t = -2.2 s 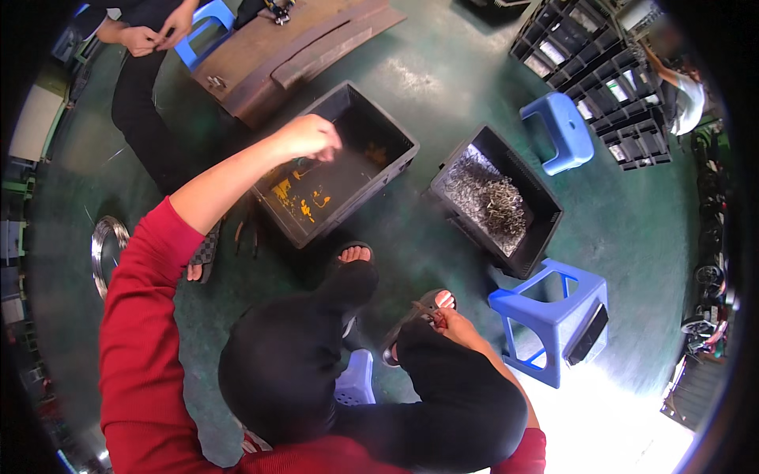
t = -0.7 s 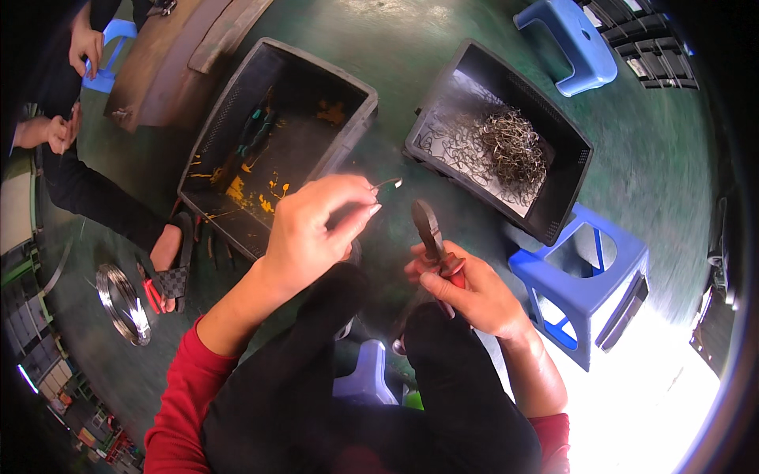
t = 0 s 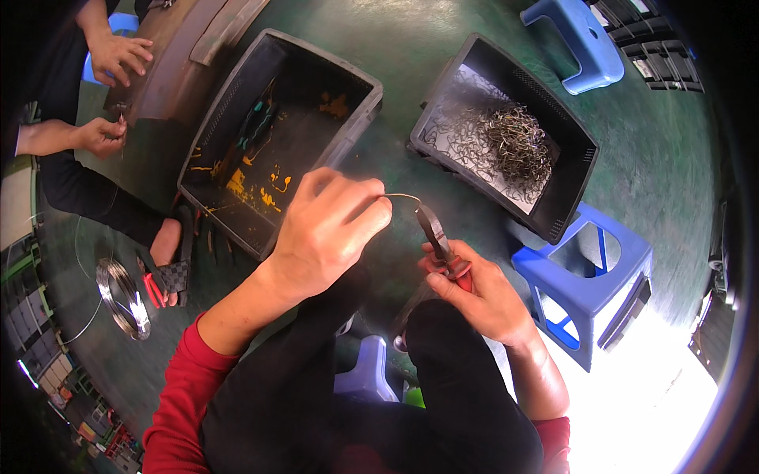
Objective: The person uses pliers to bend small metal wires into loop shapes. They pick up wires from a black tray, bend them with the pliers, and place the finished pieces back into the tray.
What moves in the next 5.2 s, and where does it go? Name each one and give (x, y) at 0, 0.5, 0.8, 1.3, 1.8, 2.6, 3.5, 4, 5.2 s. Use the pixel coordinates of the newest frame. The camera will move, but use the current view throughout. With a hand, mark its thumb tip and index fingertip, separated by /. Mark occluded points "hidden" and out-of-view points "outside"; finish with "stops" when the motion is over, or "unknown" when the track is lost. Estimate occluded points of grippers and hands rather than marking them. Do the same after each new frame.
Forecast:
red-handled pliers: (447, 256) (454, 259) (456, 254) (462, 246) (455, 264) (468, 238) (455, 251) (457, 256) (463, 249)
small curved metal wire: (401, 194) (405, 202) (410, 211) (409, 210) (407, 210) (404, 218) (402, 210) (415, 208) (416, 210)
left hand: (376, 218)/(379, 211) (380, 204)/(377, 220) (396, 208)/(368, 253) (397, 210)/(372, 260) (376, 173)/(360, 234) (397, 201)/(410, 244) (391, 221)/(384, 228) (397, 219)/(382, 234) (408, 212)/(384, 268)
right hand: (430, 278)/(428, 252) (438, 279)/(436, 268) (448, 272)/(452, 255) (473, 255)/(470, 229) (438, 280)/(435, 276) (488, 246)/(479, 211) (453, 274)/(450, 239) (447, 277)/(450, 257) (479, 264)/(467, 237)

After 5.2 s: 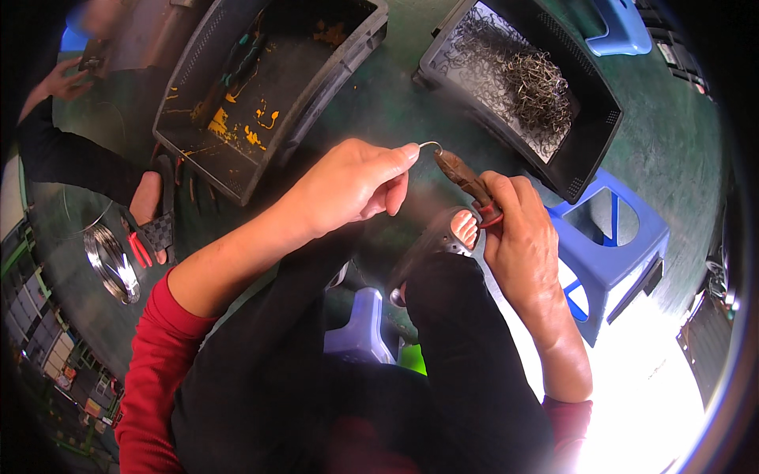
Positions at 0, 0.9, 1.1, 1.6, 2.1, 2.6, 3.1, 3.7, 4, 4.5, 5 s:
red-handled pliers: (479, 196) (452, 249) (456, 241) (473, 227) (475, 234) (486, 236) (487, 223) (482, 218) (466, 247) (465, 248) (486, 219)
small curved metal wire: (426, 143) (434, 150) (419, 127) (433, 164) (435, 174) (446, 184) (449, 175) (446, 160) (433, 133) (442, 144) (449, 154)
left hand: (417, 143)/(385, 211) (416, 154)/(431, 147) (410, 133)/(431, 142) (413, 169)/(441, 166) (411, 176)/(438, 174) (419, 189)/(440, 186) (429, 185)/(447, 187) (432, 170)/(443, 166) (428, 146)/(441, 145) (433, 153)/(454, 146) (430, 160)/(417, 194)
right hand: (496, 215)/(486, 182) (454, 264)/(418, 264) (441, 266)/(428, 237) (457, 257)/(444, 225) (461, 261)/(450, 235) (460, 249)/(463, 243) (463, 232)/(474, 229) (463, 229)/(463, 220) (461, 251)/(424, 258) (470, 254)/(419, 270) (469, 230)/(473, 222)

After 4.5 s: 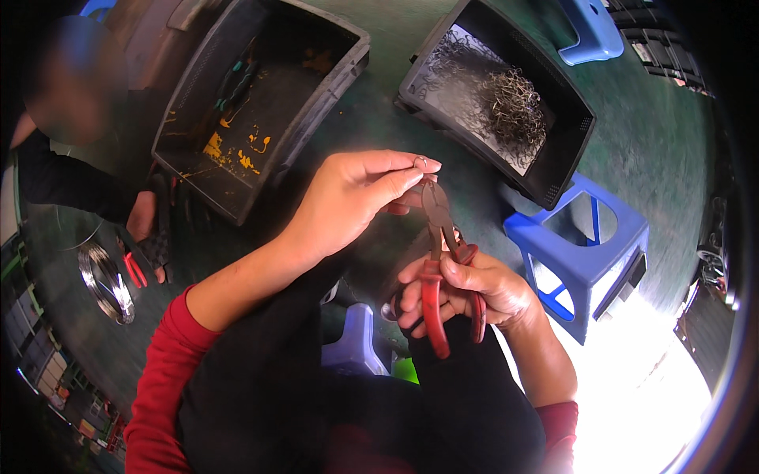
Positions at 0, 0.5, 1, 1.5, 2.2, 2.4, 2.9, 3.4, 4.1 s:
red-handled pliers: (445, 255) (465, 229) (465, 233) (467, 236) (466, 227) (467, 224) (470, 212) (469, 205) (458, 215)
small curved metal wire: (419, 164) (427, 172) (429, 172) (428, 179) (433, 181) (431, 178) (410, 191) (402, 157) (405, 169)
left hand: (411, 172)/(430, 164) (409, 178)/(399, 209) (406, 173)/(405, 217) (410, 181)/(431, 188) (412, 191)/(442, 184) (415, 189)/(441, 180) (402, 168)/(405, 189) (406, 149)/(410, 160) (409, 165)/(410, 169)
right hand: (448, 259)/(405, 278) (449, 240)/(453, 233) (445, 244)/(446, 236) (452, 240)/(457, 239) (448, 233)/(453, 231) (449, 230)/(456, 228) (481, 217)/(480, 182) (488, 229)/(472, 182) (477, 243)/(465, 193)

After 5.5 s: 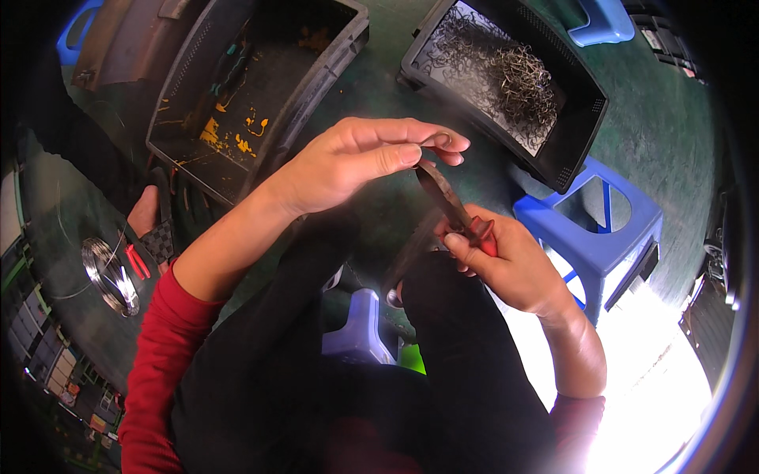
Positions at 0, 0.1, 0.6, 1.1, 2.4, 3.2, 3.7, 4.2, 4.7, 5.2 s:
red-handled pliers: (464, 223) (464, 225) (464, 233) (480, 206) (472, 192) (473, 188) (483, 180) (481, 187) (482, 201) (462, 204)
small curved metal wire: (426, 143) (425, 144) (427, 143) (409, 119) (425, 139) (422, 136) (428, 138) (432, 141) hidden hidden
left hand: (412, 151)/(456, 134) (411, 152)/(455, 137) (409, 138)/(444, 117) (403, 131)/(412, 125) (406, 148)/(420, 140) (410, 141)/(434, 140) (405, 133)/(431, 148) (418, 125)/(429, 124) (262, 45)/(262, 37) (249, 130)/(248, 120)
right hand: (445, 239)/(444, 238) (444, 241)/(441, 241) (453, 245)/(435, 255) (462, 222)/(451, 207) (464, 212)/(468, 198) (481, 213)/(480, 180) (492, 197)/(487, 160) (478, 215)/(481, 173) (479, 225)/(479, 192) (456, 220)/(460, 197)

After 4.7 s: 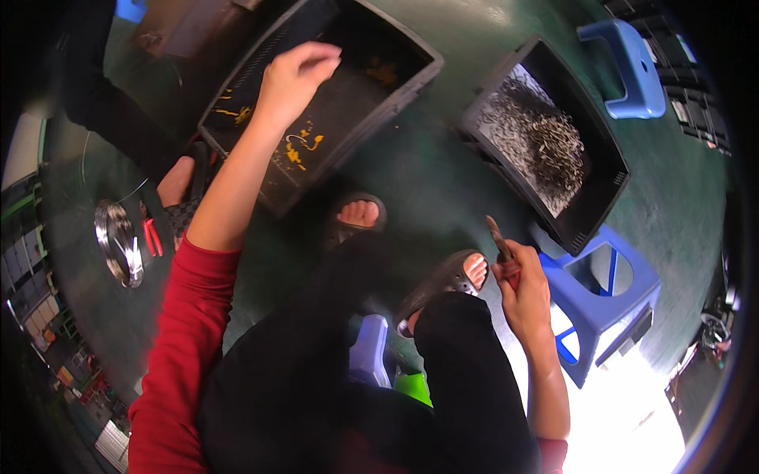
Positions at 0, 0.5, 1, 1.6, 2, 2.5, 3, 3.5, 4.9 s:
red-handled pliers: (506, 254) (489, 253) (479, 243) (480, 253) (482, 256) (483, 260) (495, 263) (498, 256) (480, 282)
small curved metal wire: hidden hidden (362, 116) (448, 196) (453, 204) (455, 205) (469, 208) (474, 208) (470, 181)
left hand: (340, 65)/(340, 57) (299, 140)/(300, 130) (352, 119)/(357, 115) (439, 201)/(460, 195) (444, 205)/(464, 202) (446, 207)/(464, 205) (455, 211)/(476, 216) (463, 221)/(479, 220) (462, 186)/(476, 183)
right hand: (500, 275)/(505, 245) (481, 267)/(488, 247) (467, 260)/(472, 234) (467, 275)/(466, 251) (471, 278)/(469, 259) (468, 281)/(468, 263) (478, 271)/(479, 269) (482, 261)/(493, 265) (480, 285)/(432, 305)

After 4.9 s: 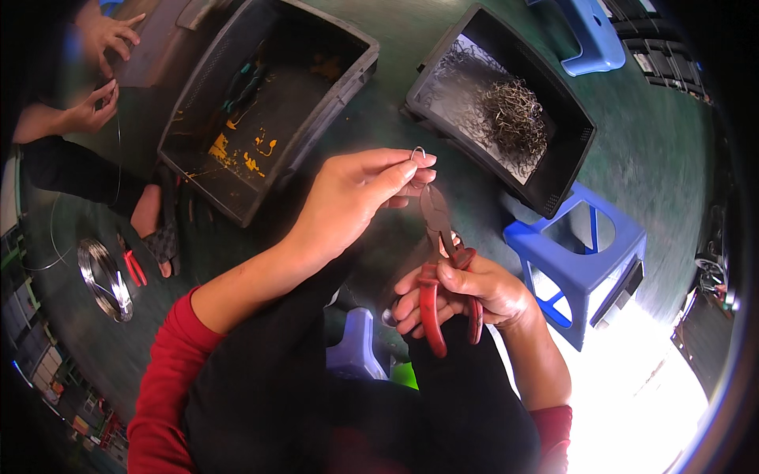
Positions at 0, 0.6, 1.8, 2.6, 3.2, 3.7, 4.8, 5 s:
red-handled pliers: (444, 258) (462, 229) (462, 242) (461, 240) (462, 232) (467, 226) (469, 259) (468, 257)
small curved metal wire: (416, 158) (426, 168) (428, 192) (427, 201) (421, 177) (450, 165) (384, 200) (390, 200)
left hand: (407, 164)/(425, 159) (396, 152)/(415, 161) (410, 192)/(434, 191) (412, 217)/(429, 206) (405, 194)/(424, 180) (396, 179)/(413, 182) (372, 207)/(370, 196) (379, 200)/(374, 193)
right hand: (442, 261)/(401, 289) (451, 242)/(467, 238) (444, 257)/(443, 252) (446, 244)/(459, 242) (450, 247)/(447, 243) (453, 236)/(465, 236) (465, 269)/(474, 269) (462, 269)/(471, 266)

